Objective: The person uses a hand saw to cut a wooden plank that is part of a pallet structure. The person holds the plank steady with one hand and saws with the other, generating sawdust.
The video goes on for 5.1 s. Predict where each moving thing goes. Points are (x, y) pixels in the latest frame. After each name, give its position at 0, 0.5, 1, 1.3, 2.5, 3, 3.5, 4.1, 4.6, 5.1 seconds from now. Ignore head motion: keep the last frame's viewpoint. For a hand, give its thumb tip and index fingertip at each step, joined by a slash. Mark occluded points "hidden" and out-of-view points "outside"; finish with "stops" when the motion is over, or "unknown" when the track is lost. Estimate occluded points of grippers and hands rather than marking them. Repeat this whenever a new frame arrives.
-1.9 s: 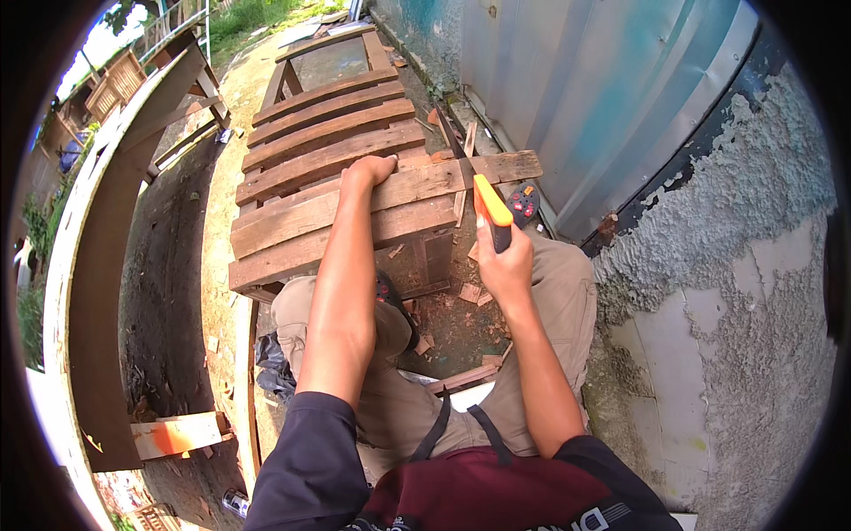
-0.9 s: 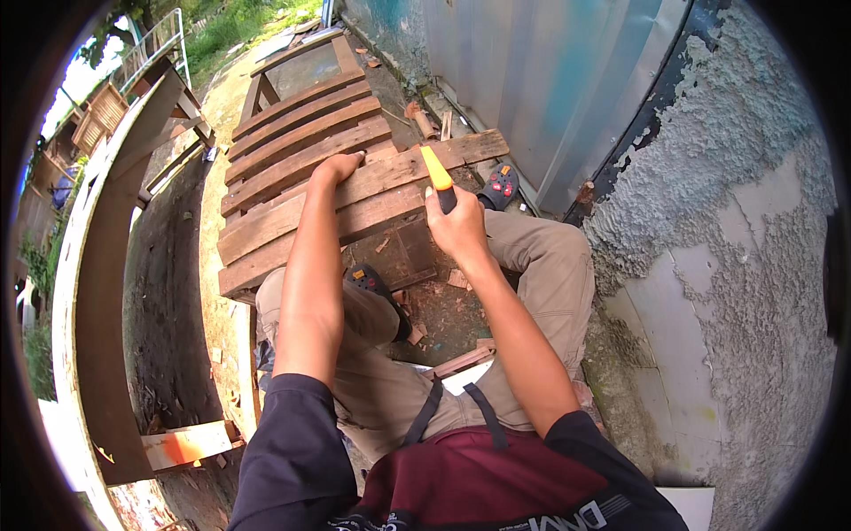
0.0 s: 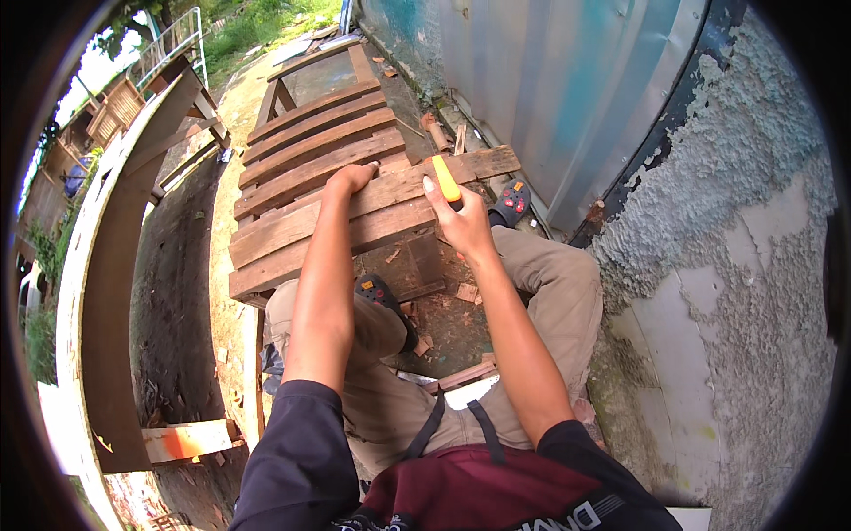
hand saw with orange-yellow handle: (439, 165) (471, 261) (453, 201) (455, 214) (514, 231) (505, 235) (497, 238) (491, 243) (480, 252) (486, 246)
left hand: (376, 162)/(362, 173) (377, 164)/(364, 172) (375, 163)/(362, 169) (381, 165)/(366, 170) (401, 185)/(376, 186) (409, 199)/(378, 192) (407, 226)/(379, 189) (393, 183)/(377, 168) (402, 184)/(371, 168) (394, 169)/(378, 174)
right hand: (428, 187)/(440, 209) (474, 317)/(482, 329) (454, 242)/(463, 257) (455, 260)/(464, 273) (513, 307)/(506, 310) (505, 309)/(502, 310) (501, 311)/(498, 311) (497, 312)/(497, 311) (491, 315)/(490, 319) (496, 325)/(494, 326)

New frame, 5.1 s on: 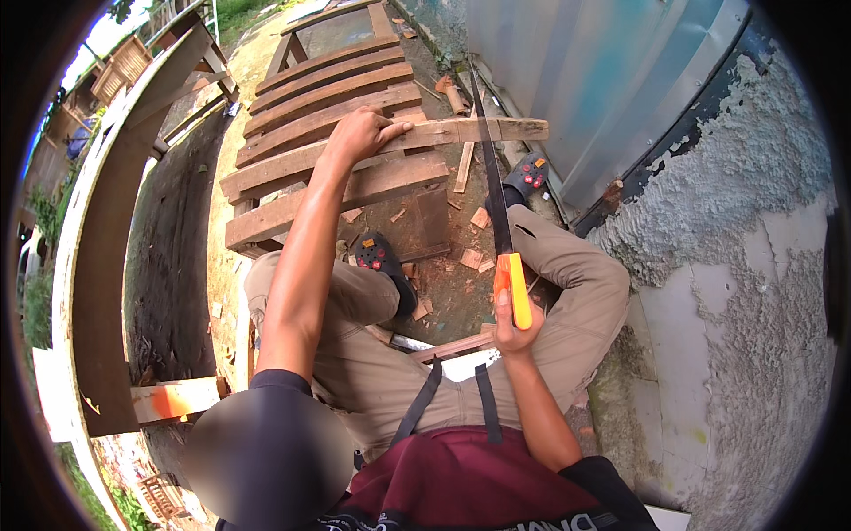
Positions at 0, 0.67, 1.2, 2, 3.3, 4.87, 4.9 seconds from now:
hand saw with orange-yellow handle: (497, 210) (487, 192) (488, 210) (483, 177) (486, 187) (469, 131) (465, 115)
wooden plank with white paint on one side: (383, 139) (384, 150) (384, 153) (389, 152) (389, 158) (389, 155) (392, 152)
left hand: (406, 123)/(388, 128) (400, 121)/(382, 115) (404, 113)/(375, 118) (411, 118)/(379, 124) (411, 125)/(382, 133) (419, 129)/(397, 142) (418, 124)/(397, 137)
right hand: (501, 294)/(498, 294) (492, 275)/(494, 280) (505, 308)/(512, 287) (498, 244)/(498, 240) (526, 271)/(513, 277) (506, 207)/(502, 218) (486, 173)/(490, 187)

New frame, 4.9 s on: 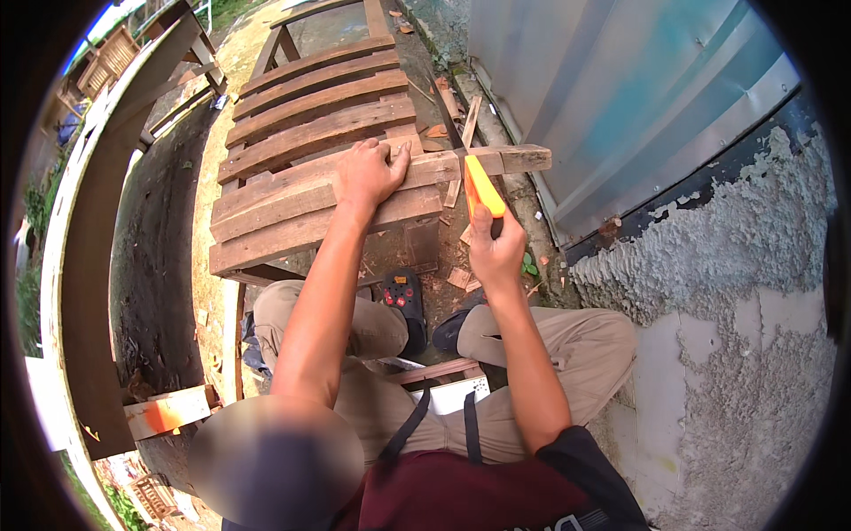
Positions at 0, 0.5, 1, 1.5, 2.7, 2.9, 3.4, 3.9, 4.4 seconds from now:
hand saw with orange-yellow handle: (460, 149) (481, 289) (486, 216) (464, 151) (476, 235) (459, 159) (477, 213) (483, 288) (465, 194)
left hand: (408, 149)/(384, 159) (391, 154)/(374, 166) (404, 151)/(389, 159) (401, 152)/(386, 160) (393, 154)/(377, 165) (395, 149)/(377, 158) (395, 152)/(380, 164) (390, 152)/(375, 163) (414, 157)/(384, 154)
right hand: (479, 219)/(481, 228) (488, 375)/(493, 375) (486, 308)/(492, 323) (466, 227)/(470, 243) (484, 314)/(487, 324) (460, 239)/(465, 255) (481, 295)/(487, 308) (484, 362)/(492, 373) (464, 261)/(468, 269)

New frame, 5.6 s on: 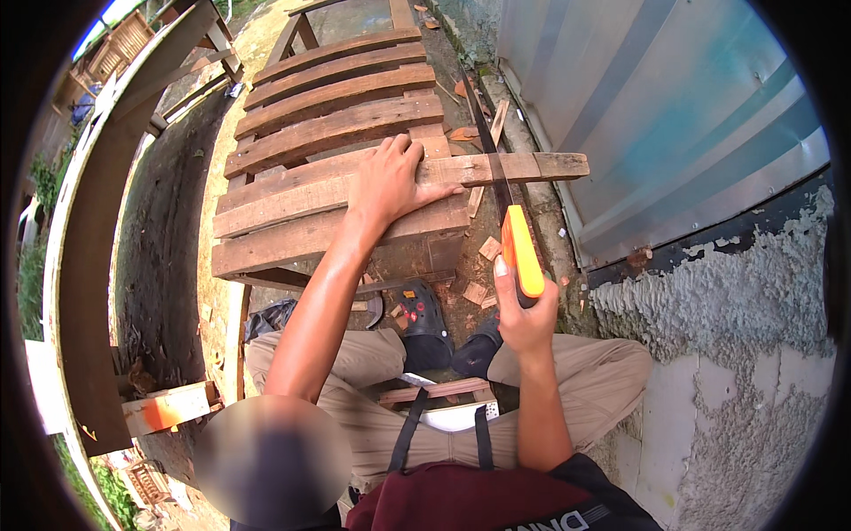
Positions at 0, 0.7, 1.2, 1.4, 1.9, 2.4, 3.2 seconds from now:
hand saw with orange-yellow handle: (500, 183) (503, 195) (528, 267) (522, 263) (558, 274) (526, 286) (518, 277)
wooden plank with white paint on one side: (396, 181) (402, 176) (401, 172) (403, 166) (407, 164) (405, 152) (404, 153)
left hand: (455, 187)/(414, 158) (456, 179)/(409, 155) (461, 174)/(414, 149) (459, 173)/(413, 145) (452, 164)/(409, 142) (448, 139)/(404, 138) (445, 166)/(415, 133)
right hand: (497, 263)/(495, 276) (508, 284)/(507, 292) (533, 373)/(530, 382) (521, 352)/(522, 354) (526, 379)/(522, 386) (510, 366)/(512, 373) (504, 365)/(507, 373)

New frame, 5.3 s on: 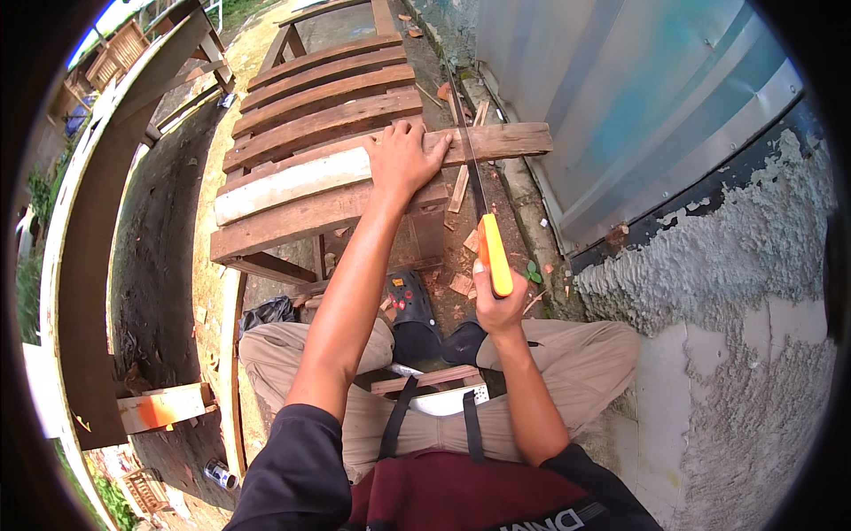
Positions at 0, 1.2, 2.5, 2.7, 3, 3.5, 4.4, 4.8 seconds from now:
hand saw with orange-yellow handle: (477, 192) (481, 172) (482, 166) (475, 170) (487, 240) (486, 272) (477, 155) (471, 120)
left hand: (446, 139)/(417, 131) (441, 127)/(416, 135) (438, 128)/(419, 135) (438, 126)/(417, 132) (434, 130)/(415, 137) (432, 128)/(415, 134) (430, 125)/(416, 133) (416, 114)/(400, 122)
right hand: (476, 266)/(480, 281) (482, 262)/(479, 269) (487, 250)/(486, 265) (477, 246)/(477, 255) (492, 324)/(489, 327) (489, 349)/(487, 349) (482, 238)/(482, 248) (478, 181)/(478, 197)

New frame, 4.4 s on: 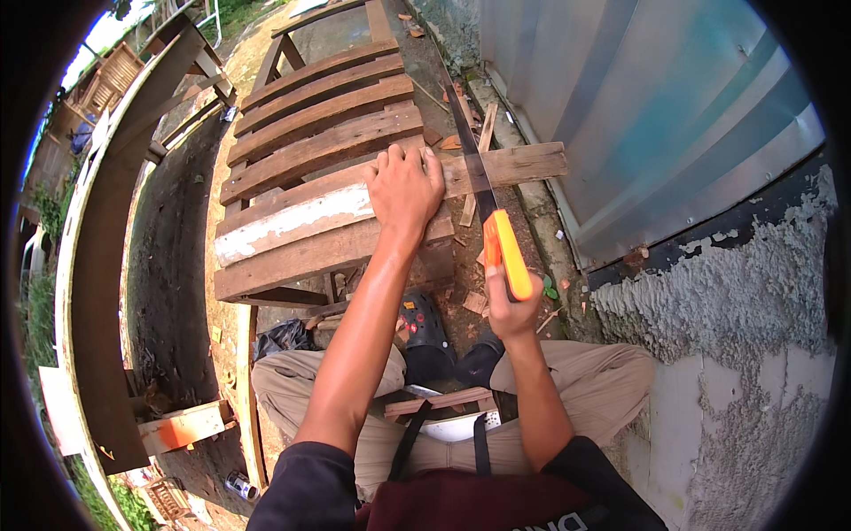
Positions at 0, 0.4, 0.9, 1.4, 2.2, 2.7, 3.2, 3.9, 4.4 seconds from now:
hand saw with orange-yellow handle: (481, 186) (472, 147) (477, 166) (489, 208) (494, 249) (493, 238) (497, 231) (494, 230) (513, 239)
wooden plank with white paint on one side: (388, 194) (376, 193) (377, 188) (380, 187) (373, 193) (371, 188) (371, 193) stops
left hand: (428, 153)/(415, 161) (412, 141)/(396, 149) (379, 154)/(363, 165) (376, 153)/(361, 165) (420, 198)/(386, 166) (418, 202)/(385, 163) (421, 197)/(388, 166) (418, 186)/(379, 174) (419, 197)/(371, 176)
right hand: (490, 278)/(489, 288) (483, 216)/(485, 232) (490, 252)/(491, 267) (504, 297)/(504, 311) (497, 337)/(498, 345) (505, 338)/(504, 340) (524, 327)/(521, 336) (510, 331)/(509, 325) (524, 343)/(518, 344)

